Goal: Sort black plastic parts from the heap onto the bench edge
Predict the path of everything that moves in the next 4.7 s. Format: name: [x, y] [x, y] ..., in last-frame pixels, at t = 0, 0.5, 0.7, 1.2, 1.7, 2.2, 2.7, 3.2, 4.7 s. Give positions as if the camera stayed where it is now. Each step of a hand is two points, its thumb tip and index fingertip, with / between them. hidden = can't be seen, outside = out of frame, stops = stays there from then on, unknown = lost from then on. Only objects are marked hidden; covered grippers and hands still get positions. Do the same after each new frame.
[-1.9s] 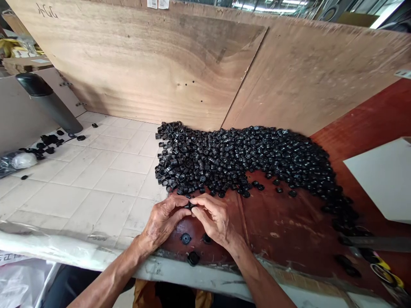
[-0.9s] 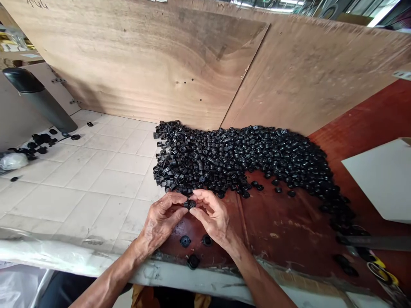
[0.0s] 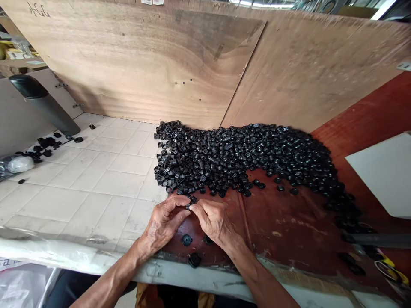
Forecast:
black plastic part: [188, 206] [188, 204] [188, 204] [188, 209] [198, 238] stops
left hand: [188, 210]/[189, 205] [185, 208]/[187, 203] [184, 207]/[186, 203] [186, 214]/[188, 210] [178, 206]/[180, 201] [179, 201]/[176, 204] [178, 203]/[182, 202] [188, 207]/[181, 210] [188, 208]/[186, 202]
right hand: [194, 204]/[195, 216] [194, 205]/[193, 214] [191, 210]/[193, 216] [193, 213]/[193, 214] [193, 210]/[189, 205] [196, 214]/[197, 214] [193, 211]/[188, 205] [192, 207]/[189, 200] [193, 207]/[191, 204]

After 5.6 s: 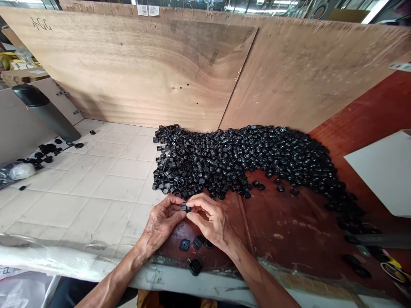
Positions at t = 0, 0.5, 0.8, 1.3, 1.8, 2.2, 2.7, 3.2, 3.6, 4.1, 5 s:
right hand: [190, 211]/[187, 210] [191, 207]/[189, 200] [191, 209]/[188, 209] [192, 209]/[189, 202] [191, 209]/[188, 204] [191, 206]/[190, 214] [193, 206]/[188, 203] [190, 209]/[188, 209] [192, 209]/[184, 207] [189, 207]/[189, 209] [190, 209]/[187, 205]

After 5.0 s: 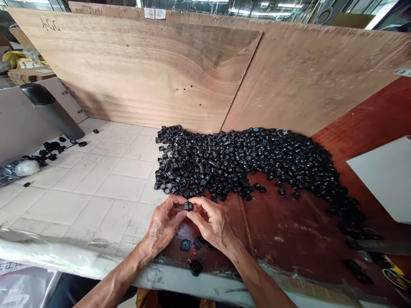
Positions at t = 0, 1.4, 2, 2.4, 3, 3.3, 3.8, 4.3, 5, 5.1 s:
black plastic part: [188, 206] [187, 206] [189, 208] [187, 208] [190, 211] [188, 206] [187, 207] [188, 210] [183, 238] [179, 248]
left hand: [188, 210]/[188, 204] [187, 210]/[186, 205] [184, 211]/[188, 206] [188, 211]/[186, 206] [189, 214]/[191, 208] [187, 210]/[187, 205] [186, 210]/[187, 205] [186, 213]/[189, 207] [177, 245]/[182, 237] [174, 260]/[180, 251]
right hand: [192, 209]/[189, 205] [190, 208]/[188, 206] [191, 206]/[191, 208] [192, 211]/[188, 210] [194, 202]/[195, 218] [193, 207]/[191, 210] [192, 211]/[189, 208] [193, 206]/[192, 218] [182, 239]/[183, 241] [180, 250]/[182, 256]

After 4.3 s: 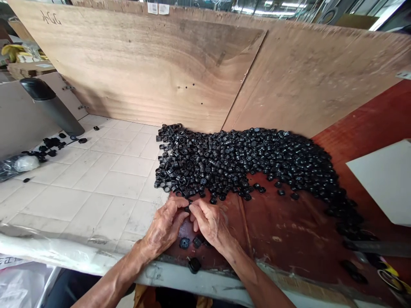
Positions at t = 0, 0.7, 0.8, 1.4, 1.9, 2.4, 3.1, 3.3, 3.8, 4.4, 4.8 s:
black plastic part: [187, 208] [182, 236] [178, 246] [160, 286] [167, 296] hidden hidden hidden hidden hidden hidden
black plastic part: hidden hidden hidden hidden hidden [182, 205] [189, 209] [187, 208] [187, 214] [183, 210] [183, 210]
left hand: [186, 211]/[188, 206] [176, 242]/[182, 235] [174, 257]/[179, 248] [156, 296]/[165, 278] [162, 296]/[171, 292] [178, 201]/[181, 196] [186, 209]/[184, 199] [186, 209]/[184, 200] stops
right hand: [193, 205]/[191, 216] [182, 237]/[182, 239] [179, 247]/[181, 254] [157, 296]/[165, 290] [176, 261]/[181, 274] [192, 207]/[184, 207] [189, 206]/[187, 201] [189, 205]/[186, 198] [192, 202]/[191, 213] [189, 207]/[192, 213] [190, 204]/[189, 210]

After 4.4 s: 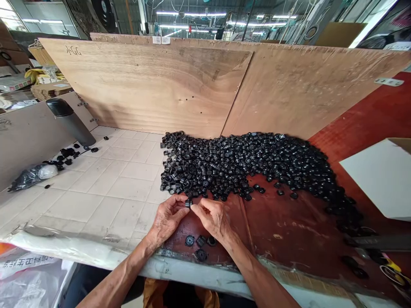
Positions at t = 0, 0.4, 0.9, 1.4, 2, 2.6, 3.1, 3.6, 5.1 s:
black plastic part: [188, 204] [188, 204] [188, 204] [189, 205] [191, 214] [198, 220] stops
left hand: [189, 209]/[187, 200] [190, 209]/[188, 203] [191, 209]/[189, 203] [191, 210]/[189, 207] [193, 219]/[190, 217] [185, 207]/[189, 206] [190, 214]/[191, 208] [192, 212]/[187, 205] [192, 210]/[193, 204]
right hand: [193, 206]/[196, 213] [194, 204]/[193, 210] [194, 205]/[192, 208] [193, 206]/[191, 208] [194, 211]/[195, 213] [203, 204]/[200, 202] [202, 211]/[201, 210] [198, 205]/[197, 203] [194, 204]/[194, 206]

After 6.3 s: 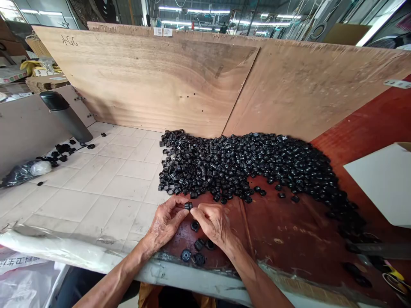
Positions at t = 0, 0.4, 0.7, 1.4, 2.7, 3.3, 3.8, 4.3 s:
black plastic part: [188, 205] [188, 206] [187, 206] [188, 207] [191, 207] [177, 222] [184, 232] [184, 232]
black plastic cap: hidden hidden hidden hidden [199, 202] [195, 209] [192, 210] [189, 211]
left hand: [188, 209]/[189, 204] [188, 209]/[189, 204] [189, 210]/[190, 205] [189, 211]/[192, 206] [183, 205]/[184, 196] [186, 221]/[186, 219] [188, 202]/[190, 206] [180, 201]/[183, 206]
right hand: [192, 208]/[199, 222] [193, 208]/[193, 212] [194, 206]/[192, 210] [192, 209]/[191, 209] [200, 206]/[197, 200] [197, 208]/[193, 203] [221, 202]/[221, 195] [212, 206]/[206, 200]

